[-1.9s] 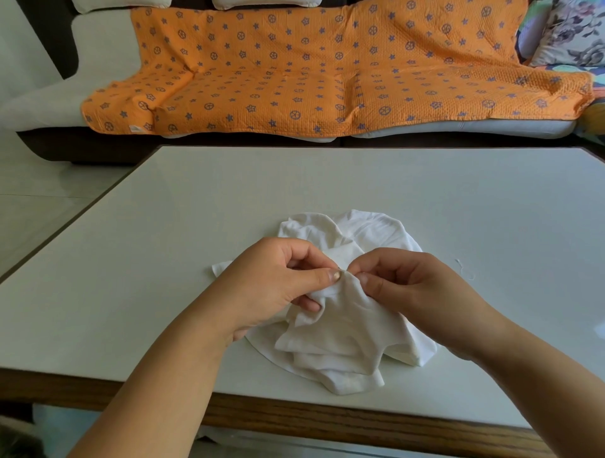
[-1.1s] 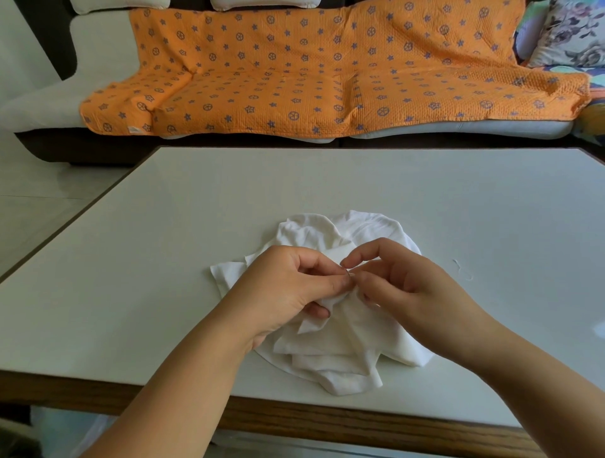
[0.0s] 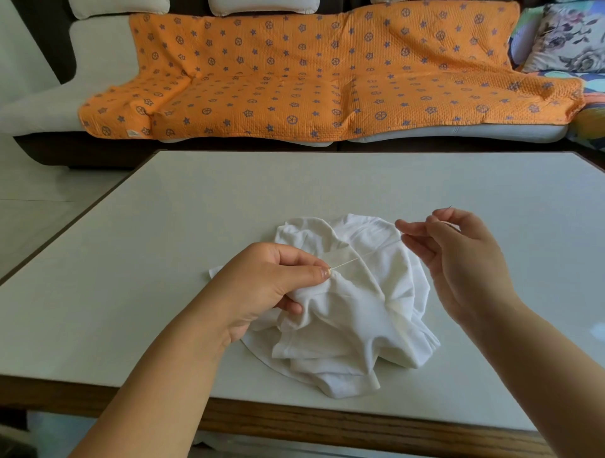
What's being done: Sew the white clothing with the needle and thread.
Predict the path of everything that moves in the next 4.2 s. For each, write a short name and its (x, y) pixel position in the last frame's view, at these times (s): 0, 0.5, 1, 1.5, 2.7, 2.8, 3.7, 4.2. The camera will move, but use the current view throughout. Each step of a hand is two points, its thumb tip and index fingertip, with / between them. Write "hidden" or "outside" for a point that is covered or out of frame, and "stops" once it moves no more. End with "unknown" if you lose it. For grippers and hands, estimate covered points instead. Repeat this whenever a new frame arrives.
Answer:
sewing needle with white thread: (448, 224) (439, 207) (353, 245) (365, 243) (340, 280) (340, 280) (348, 275) (419, 217)
left hand: (325, 276)/(331, 276) (327, 276)/(331, 278) (337, 279)/(341, 278) (327, 276)/(333, 277) (332, 277)/(336, 278) (337, 280)/(341, 281) (349, 282)/(360, 278) (349, 283)/(354, 283)
right hand: (430, 225)/(431, 217) (446, 213)/(445, 207) (357, 255)/(358, 257) (379, 240)/(373, 243) (345, 280)/(343, 290) (347, 281)/(345, 290) (353, 271)/(352, 277) (408, 219)/(409, 219)

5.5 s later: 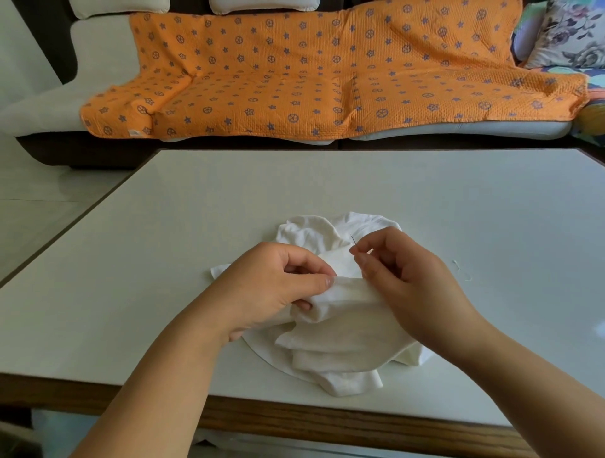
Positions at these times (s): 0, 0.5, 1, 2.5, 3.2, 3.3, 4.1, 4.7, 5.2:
white clothing: (340, 308) (341, 309) (340, 310) (339, 313) (344, 303) (345, 304) (326, 310) (331, 308) (336, 305)
sewing needle with white thread: (354, 242) (344, 281) (344, 280) (340, 278) (433, 202) (436, 201) (338, 271) (340, 273) (351, 272)
left hand: (330, 281)/(336, 280) (328, 278)/(335, 278) (326, 277)/(334, 276) (352, 284)/(347, 286) (331, 282)/(337, 282) (328, 282)/(334, 284) (332, 277)/(334, 282) (324, 283)/(329, 284) (318, 275)/(322, 276)
right hand: (358, 256)/(353, 261) (355, 283)/(345, 290) (353, 283)/(345, 290) (348, 283)/(342, 282) (428, 203)/(422, 202) (434, 205)/(423, 204) (344, 284)/(328, 291) (348, 287)/(337, 287) (360, 276)/(351, 282)

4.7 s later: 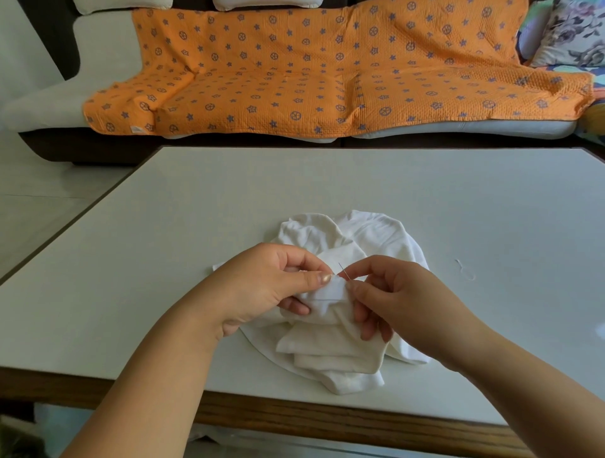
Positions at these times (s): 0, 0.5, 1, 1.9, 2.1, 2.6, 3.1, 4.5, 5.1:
white clothing: (335, 306) (340, 303) (334, 305) (335, 306) (335, 306) (330, 308) (347, 307) (349, 304) (343, 307)
sewing needle with white thread: (344, 271) (355, 270) (333, 274) (333, 277) (333, 278) (342, 272) (360, 265) (428, 201) (351, 268)
left hand: (327, 280)/(333, 281) (322, 272)/(326, 273) (325, 272)/(329, 271) (325, 274)/(329, 272) (330, 276)/(334, 276) (339, 275)/(353, 268) (347, 284)/(355, 280) (342, 287)/(349, 292) (336, 278)/(344, 283)
right hand: (352, 285)/(341, 285) (364, 274)/(355, 279) (340, 282)/(336, 294) (351, 292)/(336, 293) (349, 290)/(337, 294) (346, 272)/(349, 280) (368, 249)/(372, 262) (423, 207)/(423, 214) (354, 268)/(356, 276)

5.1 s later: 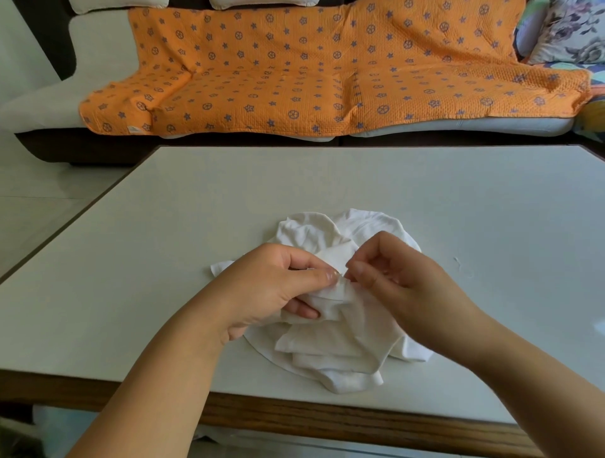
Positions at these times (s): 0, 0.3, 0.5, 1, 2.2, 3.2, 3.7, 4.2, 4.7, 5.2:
sewing needle with white thread: (348, 267) (357, 250) (361, 250) (414, 199) (372, 226) (460, 191) (470, 190) (350, 248) (373, 231) (337, 268)
left hand: (333, 277)/(342, 282) (322, 262)/(329, 267) (326, 263)/(337, 270) (341, 283)/(347, 280) (334, 284)/(337, 284) (334, 306)/(337, 309) (331, 305)/(333, 307) (323, 290)/(333, 292) (324, 273)/(330, 277) (327, 275)/(335, 276)
right hand: (350, 267)/(353, 275) (359, 259)/(366, 269) (359, 260)/(365, 271) (406, 206)/(400, 208) (372, 233)/(371, 243) (449, 197)/(449, 197) (460, 196)/(457, 194) (355, 253)/(356, 261) (371, 242)/(369, 251) (356, 277)/(341, 282)

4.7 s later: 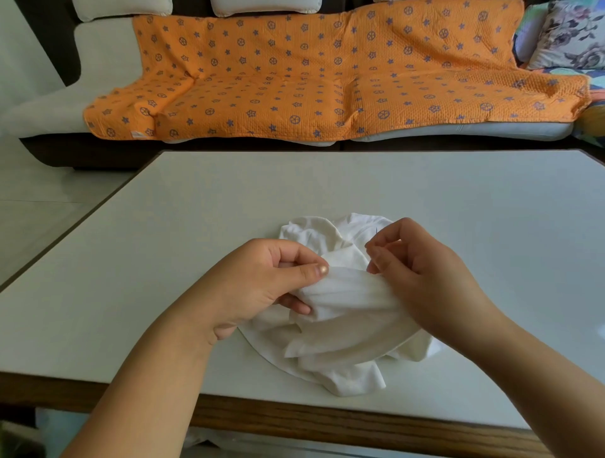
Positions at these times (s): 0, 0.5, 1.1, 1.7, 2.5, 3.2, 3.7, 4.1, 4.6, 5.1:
sewing needle with white thread: (374, 236) (339, 272) (341, 274) (342, 275) (341, 273) (342, 268) (345, 273) (341, 273) (368, 250) (452, 196)
left hand: (326, 277)/(332, 281) (329, 280)/(337, 280) (325, 277)/(331, 277) (324, 276)/(330, 277) (328, 271)/(334, 275) (336, 274)/(340, 279) (358, 289)/(348, 283) (355, 285)/(347, 284) (353, 289)/(352, 286) (338, 292)/(342, 292)
right hand: (372, 247)/(370, 255) (357, 281)/(343, 286) (358, 283)/(339, 286) (355, 281)/(344, 289) (352, 286)/(347, 291) (356, 286)/(343, 290) (358, 283)/(346, 272) (346, 279)/(341, 277) (373, 235)/(372, 244) (455, 194)/(457, 192)

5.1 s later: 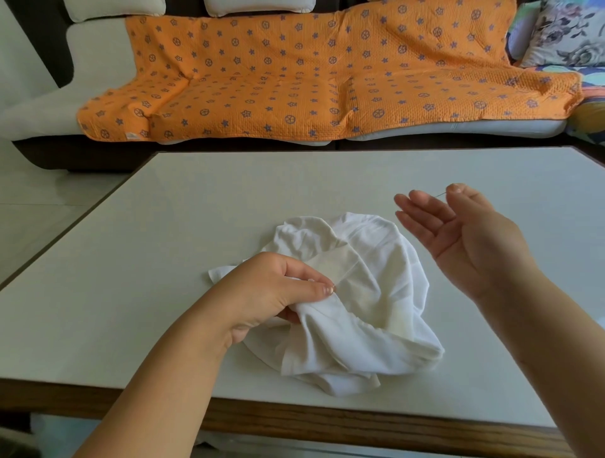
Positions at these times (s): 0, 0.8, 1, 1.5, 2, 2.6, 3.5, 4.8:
white clothing: (346, 306) (335, 306) (335, 303) (339, 303) (333, 304) (334, 306) (334, 308) (346, 305)
sewing needle with white thread: (444, 194) (347, 261) (366, 244) (370, 244) (359, 250) (338, 272) (343, 261) (454, 193)
left hand: (333, 292)/(336, 292) (327, 274)/(333, 271) (315, 276)/(324, 269) (335, 275)/(340, 264) (325, 262)/(332, 263) (328, 263)/(332, 266) (341, 276)/(343, 269) (339, 282)/(349, 286)
right hand: (448, 192)/(449, 190) (352, 261)/(355, 268) (374, 246)/(375, 251) (379, 245)/(377, 246) (357, 257)/(358, 263) (344, 277)/(338, 281) (349, 268)/(347, 279) (444, 206)/(439, 200)

